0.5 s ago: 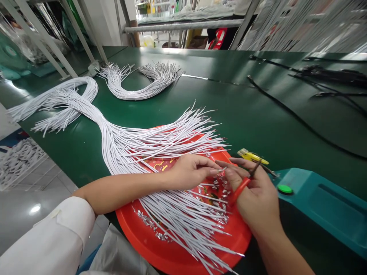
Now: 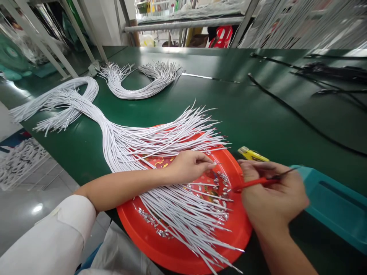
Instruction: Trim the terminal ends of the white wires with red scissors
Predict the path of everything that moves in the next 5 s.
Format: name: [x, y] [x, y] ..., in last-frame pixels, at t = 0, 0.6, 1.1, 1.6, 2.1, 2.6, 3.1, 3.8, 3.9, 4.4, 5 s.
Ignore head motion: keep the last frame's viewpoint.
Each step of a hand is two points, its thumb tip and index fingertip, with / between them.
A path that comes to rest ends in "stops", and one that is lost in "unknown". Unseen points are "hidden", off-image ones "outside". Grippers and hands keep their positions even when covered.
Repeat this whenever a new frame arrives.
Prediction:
red-handled scissors: [265, 180] [273, 181] [271, 180] [282, 184] [274, 183] [258, 183] [237, 187] [252, 185] [252, 186] [223, 187] [221, 185]
white wire: [216, 164] [217, 61] hidden hidden hidden hidden hidden hidden hidden hidden hidden
white wire: hidden hidden hidden [217, 178] [222, 169] [223, 172] [216, 170] [222, 169] [222, 170] [220, 164] [218, 168]
left hand: [216, 166]/[214, 170] [209, 78]/[213, 76] [213, 193]/[206, 183] [213, 183]/[215, 182] [218, 171]/[219, 177] [222, 173]/[225, 176] [215, 172]/[220, 176] [219, 171]/[223, 173] [221, 172]/[223, 175] [220, 166]/[222, 166] [220, 171]/[223, 172]
right hand: [240, 165]/[248, 165] [255, 161]/[261, 163] [255, 160]/[256, 162] [266, 162]/[266, 164] [247, 163]/[256, 163] [231, 166]/[243, 164] [223, 169]/[229, 168] [227, 166]/[237, 167] [229, 165]/[240, 166] [207, 177]/[210, 175] [207, 177]/[211, 181]

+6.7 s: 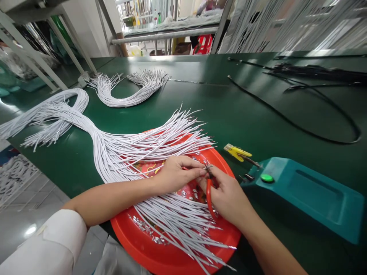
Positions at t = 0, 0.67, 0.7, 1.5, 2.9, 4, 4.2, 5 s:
red-handled scissors: [209, 182] [222, 183] [221, 182] [222, 180] [224, 173] [253, 176] [250, 176] [231, 178]
white wire: [205, 168] [202, 166] [202, 166] [205, 168] [201, 161] hidden hidden hidden
white wire: hidden hidden hidden hidden hidden [213, 183] [208, 168] [203, 165]
left hand: [207, 171]/[208, 173] [203, 170]/[206, 171] [202, 171]/[206, 171] [204, 172]/[206, 176] [201, 162]/[202, 165] [212, 183]/[212, 183] [208, 171]/[207, 160] [200, 169]/[204, 170]
right hand: [198, 176]/[195, 175] [207, 168]/[212, 166] [206, 169]/[210, 167] [209, 170]/[214, 169] [212, 163]/[217, 162] [233, 158]/[242, 158] [227, 160]/[237, 160] [212, 163]/[222, 162]

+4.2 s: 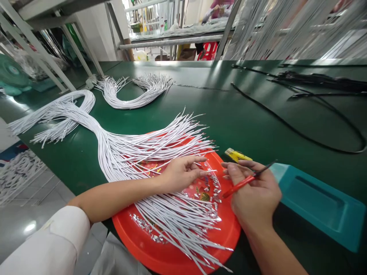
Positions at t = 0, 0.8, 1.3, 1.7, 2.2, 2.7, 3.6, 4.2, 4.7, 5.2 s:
red-handled scissors: [249, 180] [231, 180] [233, 182] [233, 182] [231, 182] [213, 184] [208, 183] [227, 179] [223, 181] [227, 180]
white wire: [209, 170] [204, 167] [208, 169] [209, 170] [208, 170] [203, 162] [205, 169] [202, 165] [204, 170] [204, 168]
left hand: [208, 173]/[208, 163] [201, 171]/[205, 172] [205, 172]/[208, 174] [205, 173]/[208, 175] [206, 173]/[207, 174] [202, 165]/[202, 165] [204, 171]/[205, 171] [203, 167]/[202, 167] [201, 172]/[204, 174] [203, 171]/[204, 172]
right hand: [228, 163]/[237, 163] [213, 165]/[223, 165] [211, 167]/[223, 168] [213, 168]/[223, 170] [214, 168]/[223, 170] [196, 176]/[202, 175] [197, 179]/[200, 181] [206, 168]/[213, 166] [206, 170]/[215, 170] [208, 168]/[218, 166]

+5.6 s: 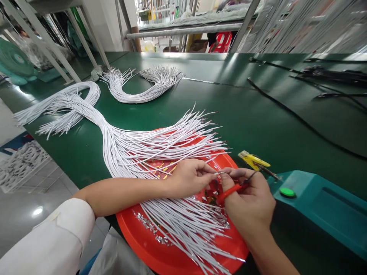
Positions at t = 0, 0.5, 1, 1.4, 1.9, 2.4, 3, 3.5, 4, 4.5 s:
red-handled scissors: [237, 187] [236, 186] [247, 184] [234, 184] [243, 184] [230, 182] [225, 179] [225, 180] [237, 187] [282, 187]
white wire: [218, 173] [219, 175] [216, 172] [215, 170] [215, 167] [212, 161] [211, 162] [210, 162] [215, 171] [206, 157]
left hand: [216, 176]/[216, 178] [217, 176]/[214, 184] [211, 172]/[214, 175] [212, 171]/[213, 177] [212, 170]/[212, 177] [212, 165]/[214, 171] [209, 166]/[214, 171] [209, 167]/[215, 171] [213, 174]/[217, 177] [201, 161]/[201, 167]
right hand: [220, 172]/[229, 174] [221, 174]/[227, 171] [225, 167]/[232, 168] [219, 171]/[227, 171] [224, 170]/[233, 167] [220, 175]/[223, 165] [224, 181]/[218, 166] [225, 180]/[219, 167] [219, 171]/[226, 167] [252, 164]/[269, 168]

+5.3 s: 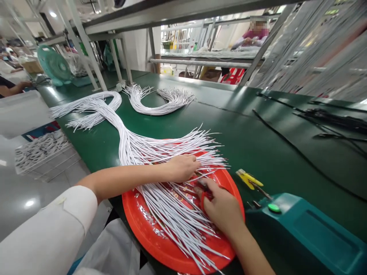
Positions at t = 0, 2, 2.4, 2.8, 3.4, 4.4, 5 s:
red-handled scissors: [205, 192] hidden hidden [246, 199] [245, 196] [243, 194] [239, 193]
left hand: [195, 173]/[196, 169] [223, 208]/[223, 208] unknown

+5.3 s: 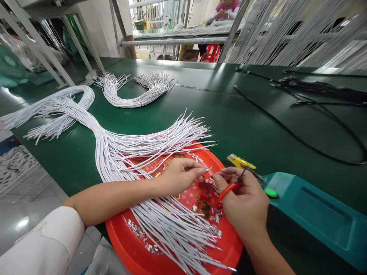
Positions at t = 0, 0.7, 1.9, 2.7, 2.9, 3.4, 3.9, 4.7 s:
red-handled scissors: [233, 186] [212, 188] [219, 188] [216, 187] [216, 187] [224, 191] [237, 185] [232, 188]
white wire: [207, 170] [207, 168] [205, 168] [200, 184] [204, 183] [210, 189] [214, 186] [211, 171]
left hand: [205, 170]/[207, 175] [204, 170]/[206, 172] [202, 169]/[205, 172] [193, 184]/[198, 189] [198, 184]/[202, 187] [204, 195]/[201, 193] [209, 183]/[214, 187] [206, 172]/[206, 176]
right hand: [214, 174]/[221, 173] [199, 183]/[201, 182] [203, 181]/[206, 179] [211, 191]/[201, 182] [210, 188]/[206, 181] [207, 188]/[215, 188] [214, 185]/[221, 179] [212, 172]/[226, 174]

